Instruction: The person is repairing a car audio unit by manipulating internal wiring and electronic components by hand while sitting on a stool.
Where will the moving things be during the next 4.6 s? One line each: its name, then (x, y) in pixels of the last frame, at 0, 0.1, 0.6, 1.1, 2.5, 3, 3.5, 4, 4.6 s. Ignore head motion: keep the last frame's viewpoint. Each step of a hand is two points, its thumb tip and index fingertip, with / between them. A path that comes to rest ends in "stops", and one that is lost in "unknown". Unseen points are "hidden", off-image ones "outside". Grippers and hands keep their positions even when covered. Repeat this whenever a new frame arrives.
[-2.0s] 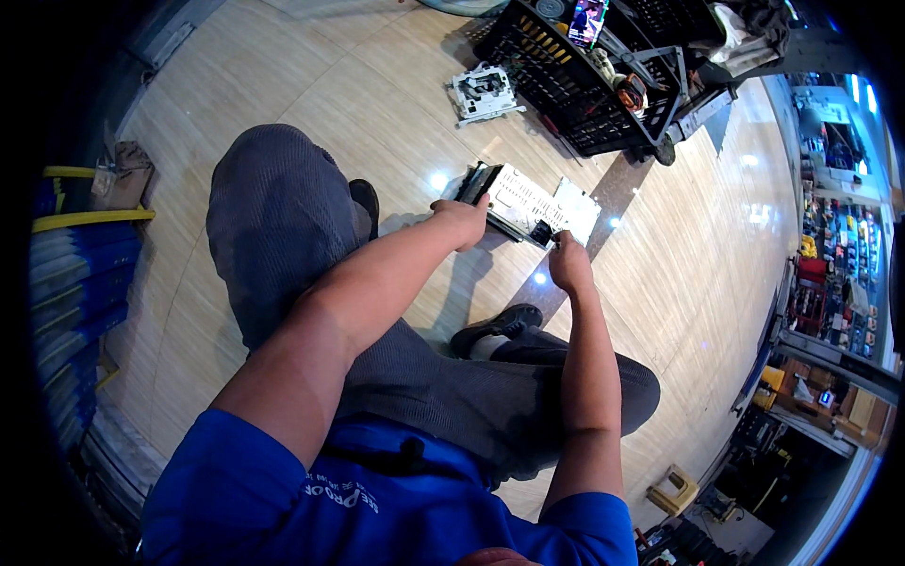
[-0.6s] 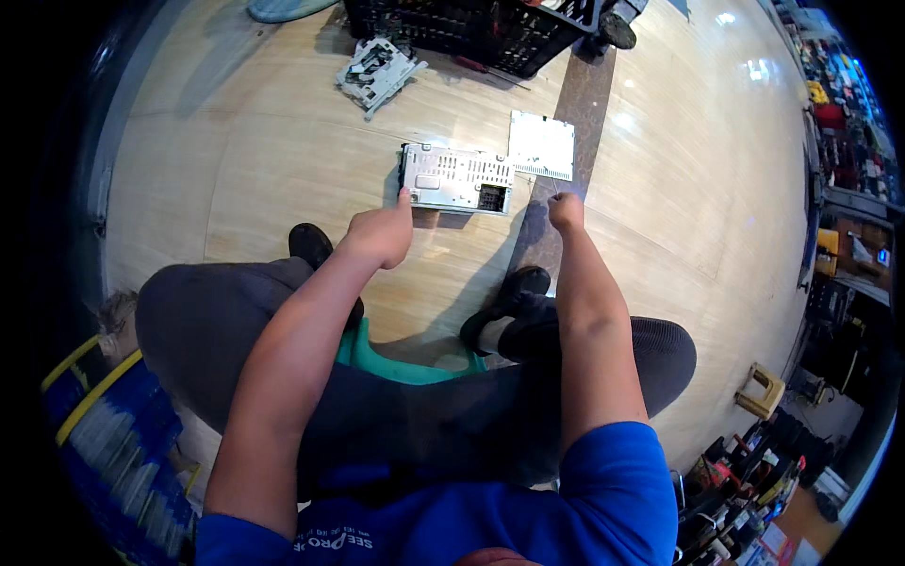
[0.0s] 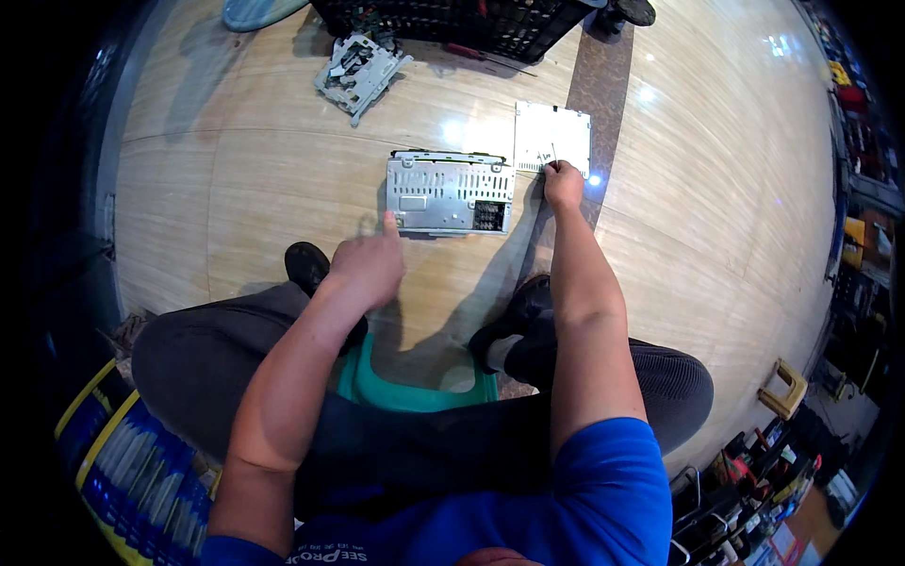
thin L-shaped hex key: (552, 158) (551, 156) (550, 156) (525, 104) (558, 208) (493, 189) (504, 188) (509, 167) (422, 153)
left hand: (396, 267)/(383, 215) (393, 264)/(384, 216) (392, 262)/(387, 216) (416, 217)/(413, 198) (551, 235)/(560, 253) (494, 178)/(513, 185) (502, 179)/(520, 187) (341, 132)/(353, 130) (413, 185)/(404, 156)
right hand: (547, 167)/(552, 166) (546, 165)/(550, 164) (546, 164)/(549, 165) (512, 129)/(518, 131) (542, 260)/(570, 237) (501, 200)/(502, 185) (509, 200)/(511, 189) (502, 197)/(509, 192) (420, 174)/(428, 169)

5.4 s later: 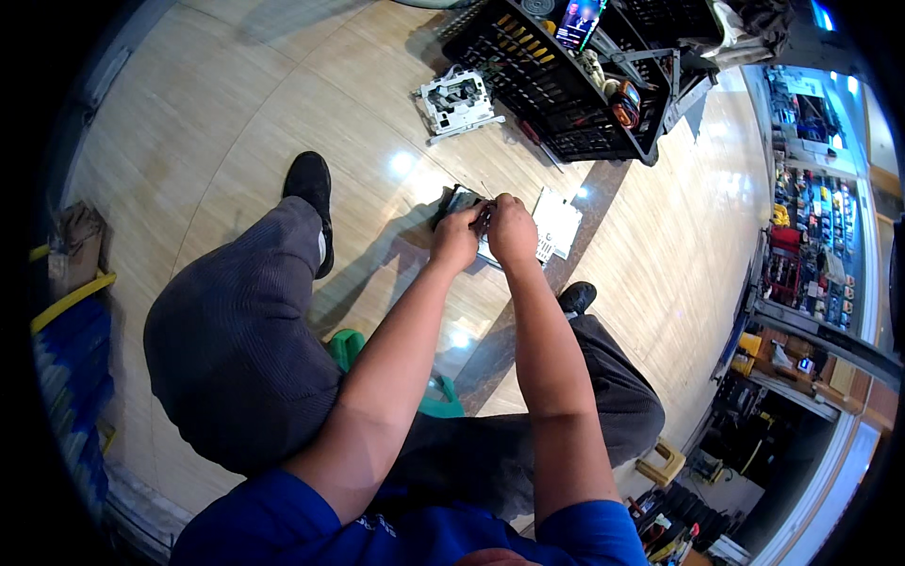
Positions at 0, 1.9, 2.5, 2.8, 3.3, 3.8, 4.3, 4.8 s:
thin L-shaped hex key: (486, 198) (502, 208) (502, 209) (518, 219) (518, 246) (525, 242) (526, 230) (517, 222)
right hand: (495, 208)/(501, 210) (492, 206)/(501, 234) (494, 209)/(502, 236) (508, 233)/(513, 235) (515, 256)/(523, 242) (521, 244)/(527, 240) (524, 238)/(531, 232) (520, 228)/(524, 222)

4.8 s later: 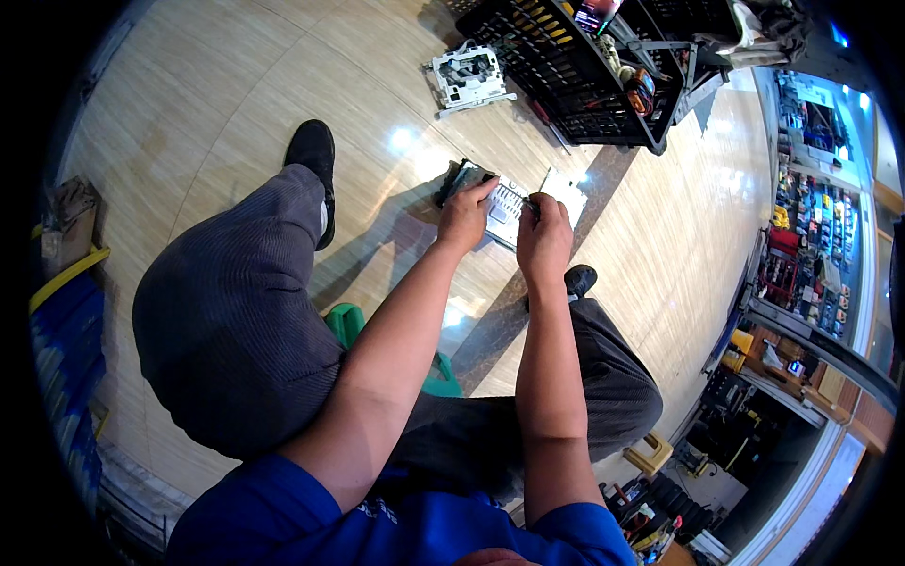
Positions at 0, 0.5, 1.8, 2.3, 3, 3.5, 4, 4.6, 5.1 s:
right hand: (530, 206)/(534, 200) (530, 203)/(535, 197) (526, 191)/(530, 187) (526, 191)/(532, 179) (526, 192)/(532, 177) (526, 192)/(533, 175) (528, 189)/(533, 173) stops

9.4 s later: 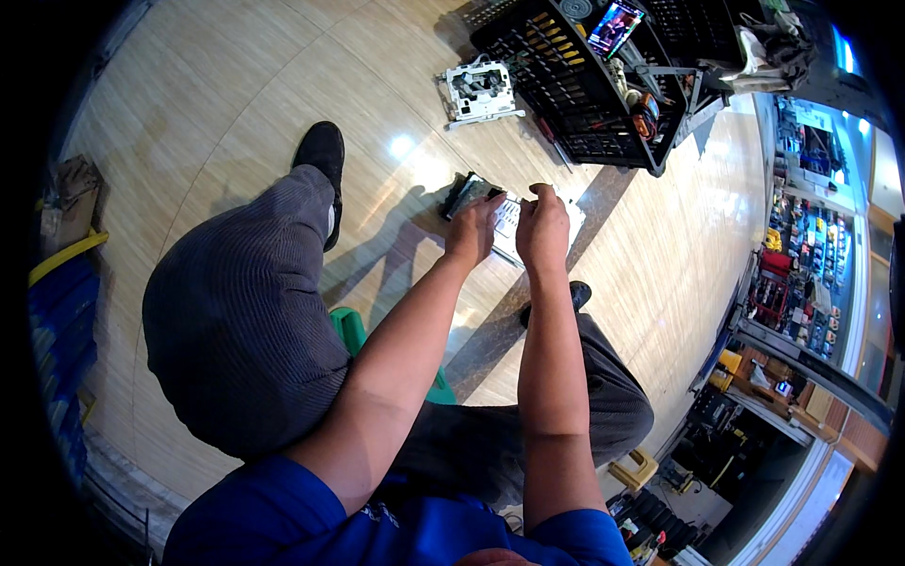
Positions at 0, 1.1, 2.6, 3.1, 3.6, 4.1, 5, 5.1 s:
thin L-shaped hex key: (519, 204) (561, 259) (625, 256) (550, 269) (548, 231) (542, 224) stops
left hand: (494, 213)/(504, 195) (495, 215)/(501, 196) (640, 266)/(660, 244) (530, 276)/(546, 252) (511, 298)/(517, 283) stops
right hand: (529, 203)/(536, 191) (573, 272)/(573, 269) (624, 261)/(623, 260) (546, 274)/(545, 273) (548, 235)/(548, 235) stops

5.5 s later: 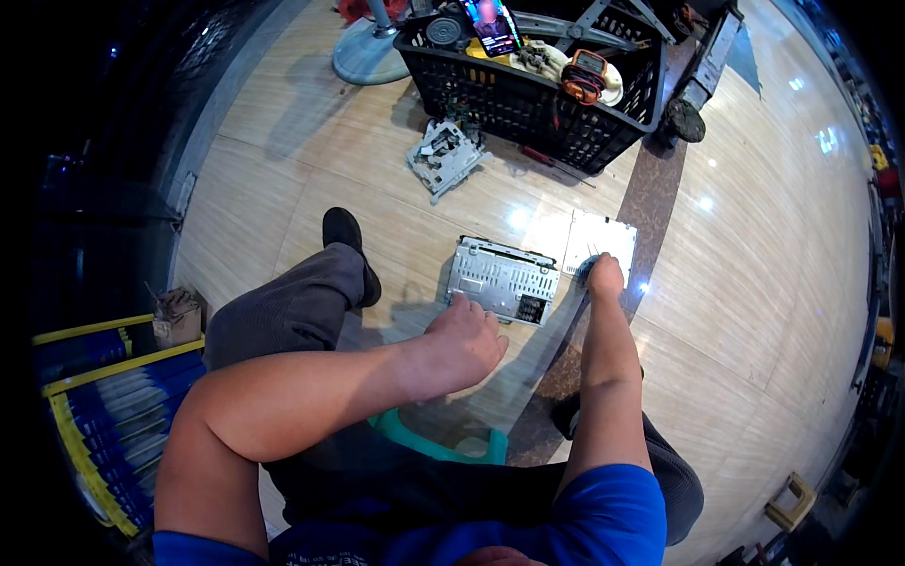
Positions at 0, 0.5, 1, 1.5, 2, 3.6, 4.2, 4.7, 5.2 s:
thin L-shaped hex key: (591, 253) (592, 256) (610, 239) (581, 199) (636, 256) (572, 264) (539, 281) (529, 282) (521, 277)
left hand: (483, 349)/(483, 341) (484, 347)/(484, 340) (494, 323)/(496, 314) (528, 206)/(535, 226) (573, 255)/(572, 291) (435, 320)/(439, 313) (435, 325)/(441, 316) stops
right hand: (603, 261)/(602, 263) (602, 262)/(603, 263) (611, 243)/(613, 247) (549, 219)/(551, 221) (582, 279)/(587, 269) (571, 279)/(578, 279) (544, 285)/(554, 286) (534, 292)/(544, 291) (538, 291)/(542, 289)

